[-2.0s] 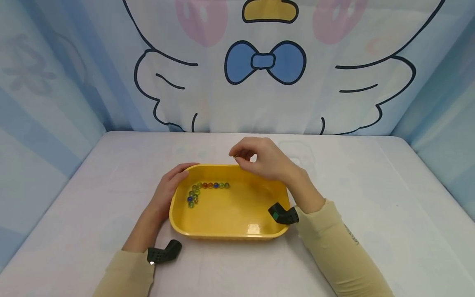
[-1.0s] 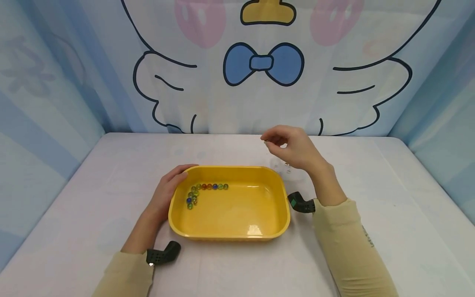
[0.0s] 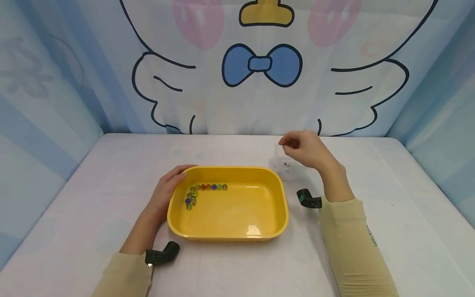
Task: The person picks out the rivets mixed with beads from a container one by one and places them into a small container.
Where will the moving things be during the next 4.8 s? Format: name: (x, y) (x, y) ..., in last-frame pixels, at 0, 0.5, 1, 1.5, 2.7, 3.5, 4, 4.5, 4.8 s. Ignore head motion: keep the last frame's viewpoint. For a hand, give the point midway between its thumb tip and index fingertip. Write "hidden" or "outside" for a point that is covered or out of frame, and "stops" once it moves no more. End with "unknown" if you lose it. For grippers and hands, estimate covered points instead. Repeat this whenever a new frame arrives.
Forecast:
right hand: (283, 147) (286, 149) (286, 148) (283, 147) (263, 148) (245, 152) (232, 156) (226, 157) (223, 161)

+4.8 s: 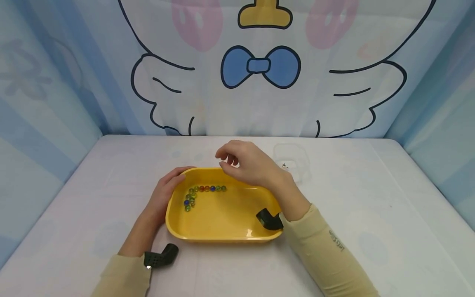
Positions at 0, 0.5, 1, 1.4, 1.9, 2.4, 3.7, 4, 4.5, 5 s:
right hand: (222, 162) (220, 163) (220, 159) (220, 160) (220, 159) (216, 175) (201, 201) (199, 204) (197, 206) (198, 207)

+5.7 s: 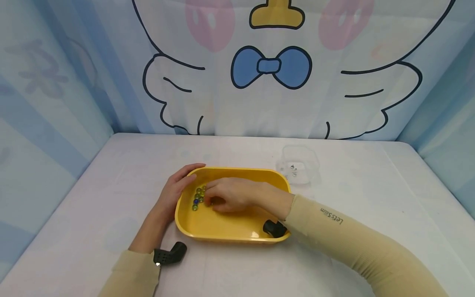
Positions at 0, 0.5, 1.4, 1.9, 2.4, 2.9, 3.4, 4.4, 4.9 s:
small silver rivet: (212, 205) (214, 208) (220, 191) (226, 181) (232, 173) (233, 169) (251, 156) (282, 144) (294, 141)
right hand: (211, 207) (215, 209) (220, 192) (227, 183) (233, 174) (235, 169) (252, 158) (283, 145) (294, 143)

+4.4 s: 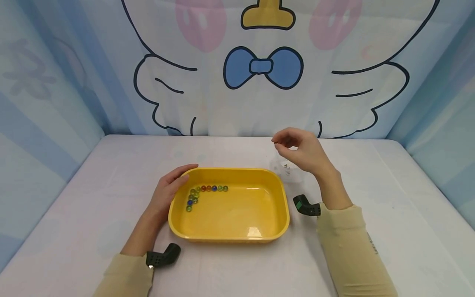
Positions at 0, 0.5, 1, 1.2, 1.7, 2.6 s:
small silver rivet: (275, 144) (286, 141) (291, 147) (294, 147) hidden hidden
right hand: (276, 145) (287, 142) (293, 148) (296, 148) (296, 147) (296, 144)

